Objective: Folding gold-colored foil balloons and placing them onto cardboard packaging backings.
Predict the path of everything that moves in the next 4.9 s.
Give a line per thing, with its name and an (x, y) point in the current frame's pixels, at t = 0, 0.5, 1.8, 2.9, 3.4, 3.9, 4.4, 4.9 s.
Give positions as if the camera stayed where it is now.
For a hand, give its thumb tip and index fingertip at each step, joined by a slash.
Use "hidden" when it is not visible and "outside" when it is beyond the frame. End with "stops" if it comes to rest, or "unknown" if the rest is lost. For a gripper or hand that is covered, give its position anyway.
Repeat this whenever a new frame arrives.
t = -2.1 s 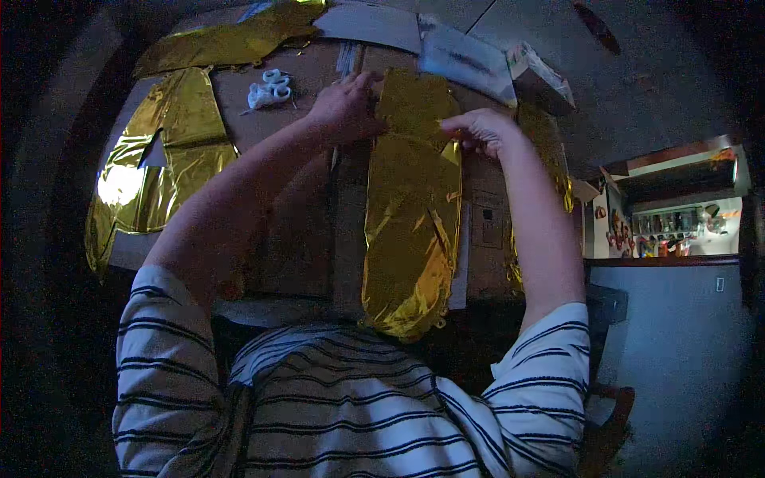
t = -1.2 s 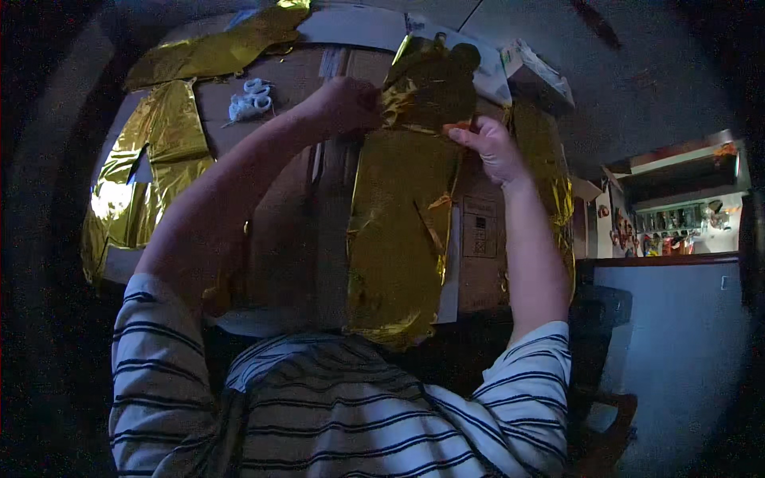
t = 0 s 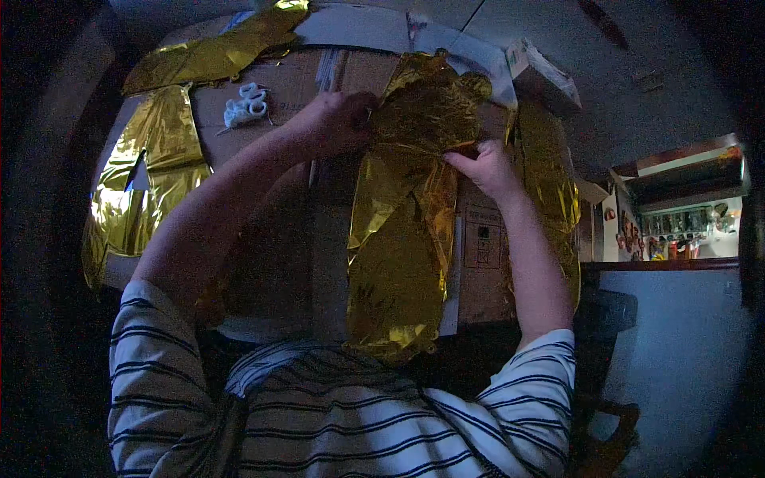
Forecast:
gold foil balloon: (404, 209) (402, 212) (418, 238) (414, 249) (414, 248) (418, 252) (414, 257) (417, 261)
left hand: (373, 133)/(374, 107) (369, 137)/(380, 106) (363, 162)/(387, 144) (369, 186)/(395, 157) (361, 177)/(386, 150) (356, 207)/(383, 163) (354, 219)/(384, 174) (367, 181)/(392, 147)
right hand: (449, 153)/(450, 151) (451, 158)/(463, 155) (496, 165)/(466, 137) (482, 202)/(475, 176) (470, 190)/(464, 163) (464, 205)/(463, 169) (464, 232)/(465, 185) (488, 194)/(479, 171)

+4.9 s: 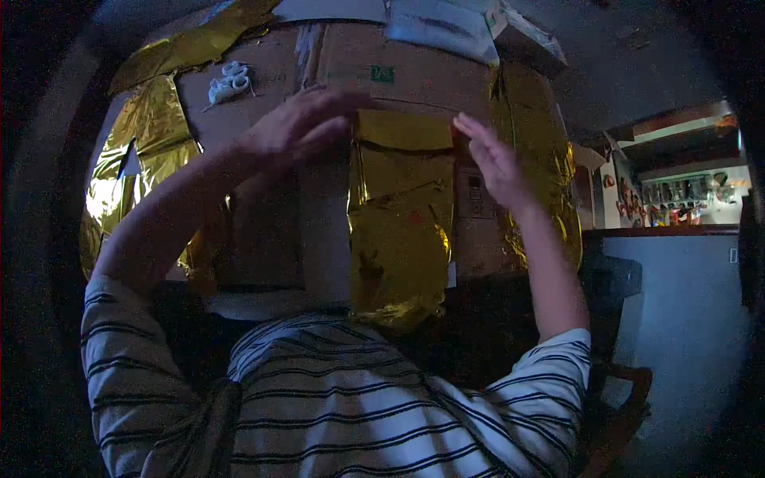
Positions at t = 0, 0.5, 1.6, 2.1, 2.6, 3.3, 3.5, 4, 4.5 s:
gold foil balloon: (402, 213) (402, 212) (404, 223) (405, 225) (411, 237) (421, 237) (419, 234) stops
left hand: (344, 135)/(366, 101) (358, 134)/(371, 121) (345, 218)/(364, 195) (338, 227)/(361, 203) (345, 235)/(375, 201) (355, 253)/(379, 229) (357, 249)/(377, 230) (355, 252)/(379, 220) (350, 250)/(375, 216)
right hand: (470, 143)/(459, 122) (455, 135)/(452, 121) (468, 268)/(470, 272) (423, 308)/(414, 306) (458, 302)/(433, 279) (452, 309)/(439, 298) (473, 300)/(471, 297) (456, 216)/(464, 218) (465, 208)/(480, 198)

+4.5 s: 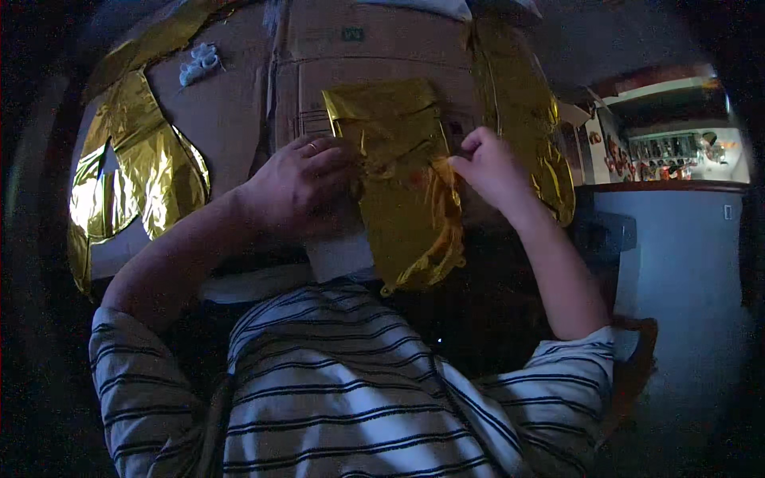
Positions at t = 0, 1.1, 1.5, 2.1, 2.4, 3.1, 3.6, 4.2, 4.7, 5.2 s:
gold foil balloon: (403, 179) (392, 189) (374, 174) (371, 181) (369, 180) (366, 200) stops
white cardboard backing card: (335, 241) (310, 157) (294, 103) (284, 174) stops
left hand: (334, 206)/(357, 166) (323, 256)/(339, 175) (313, 201)/(330, 123) (305, 242)/(319, 212) (305, 241)/(318, 208) (307, 253)/(321, 222) (308, 259)/(312, 247) (307, 256)/(312, 244) stops
right hand: (449, 155)/(464, 144) (457, 190)/(441, 172) (440, 174)/(423, 158) (443, 214)/(426, 193) (445, 225)/(426, 195) (433, 233)/(415, 216) (435, 219)/(414, 210) (431, 234)/(420, 222) (434, 231)/(428, 228) (438, 231)/(423, 225)

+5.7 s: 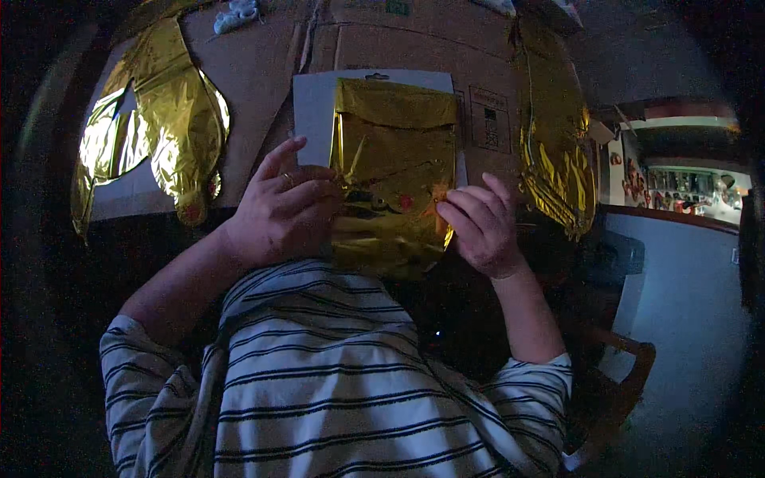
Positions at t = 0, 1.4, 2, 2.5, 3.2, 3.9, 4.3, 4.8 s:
gold foil balloon: (392, 173) (394, 173) (402, 125) stops
left hand: (324, 215)/(331, 206) (346, 176)/(356, 148) (374, 140)/(366, 124) (337, 176)/(329, 111) (341, 173)/(345, 108) (336, 169)/(341, 98) stops
right hand: (459, 214)/(445, 206) (456, 195)/(453, 185) (451, 182)/(457, 176) (449, 188)/(461, 183) (449, 189)/(466, 190) (462, 184)/(459, 175) (458, 187)/(462, 190) (457, 178)/(457, 190)

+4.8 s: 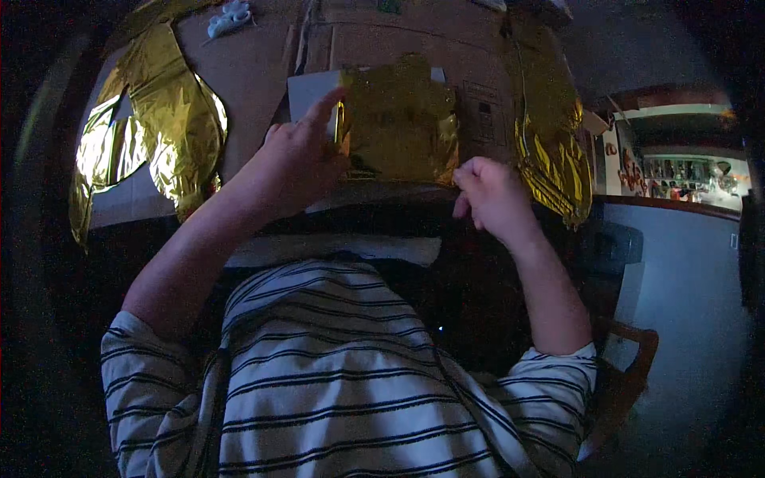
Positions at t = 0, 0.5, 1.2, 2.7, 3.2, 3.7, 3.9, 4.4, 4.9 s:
left hand: (336, 164)/(340, 100) (334, 162)/(338, 98) (338, 170)/(337, 91) (337, 169)/(322, 106) (340, 166)/(332, 113) (337, 156)/(336, 107) (332, 157)/(338, 102) (395, 198)/(422, 151) (394, 164)/(404, 107)

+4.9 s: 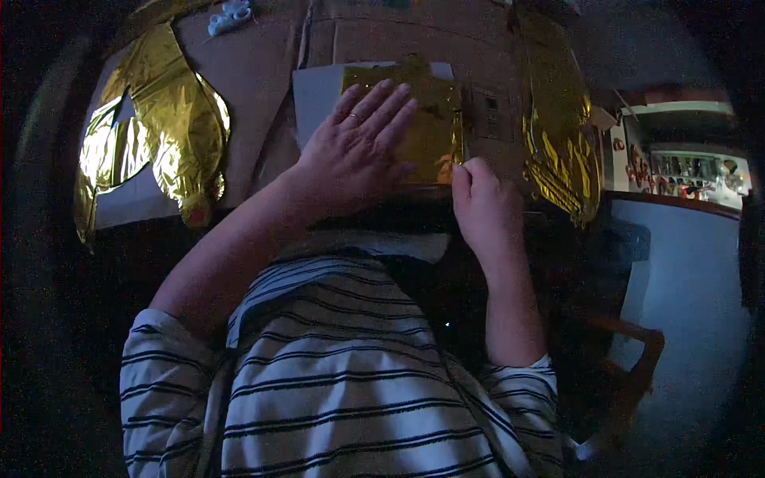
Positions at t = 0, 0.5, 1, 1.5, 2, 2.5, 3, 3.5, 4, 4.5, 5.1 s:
right hand: (456, 168)/(467, 178) (462, 166)/(461, 176) (459, 155)/(465, 167) (458, 153)/(462, 162) (467, 174)/(468, 176) (465, 174)/(462, 182) (463, 173)/(459, 180) (465, 175)/(468, 181) (464, 175)/(468, 181) (459, 175)/(466, 182) (440, 194)/(447, 167)

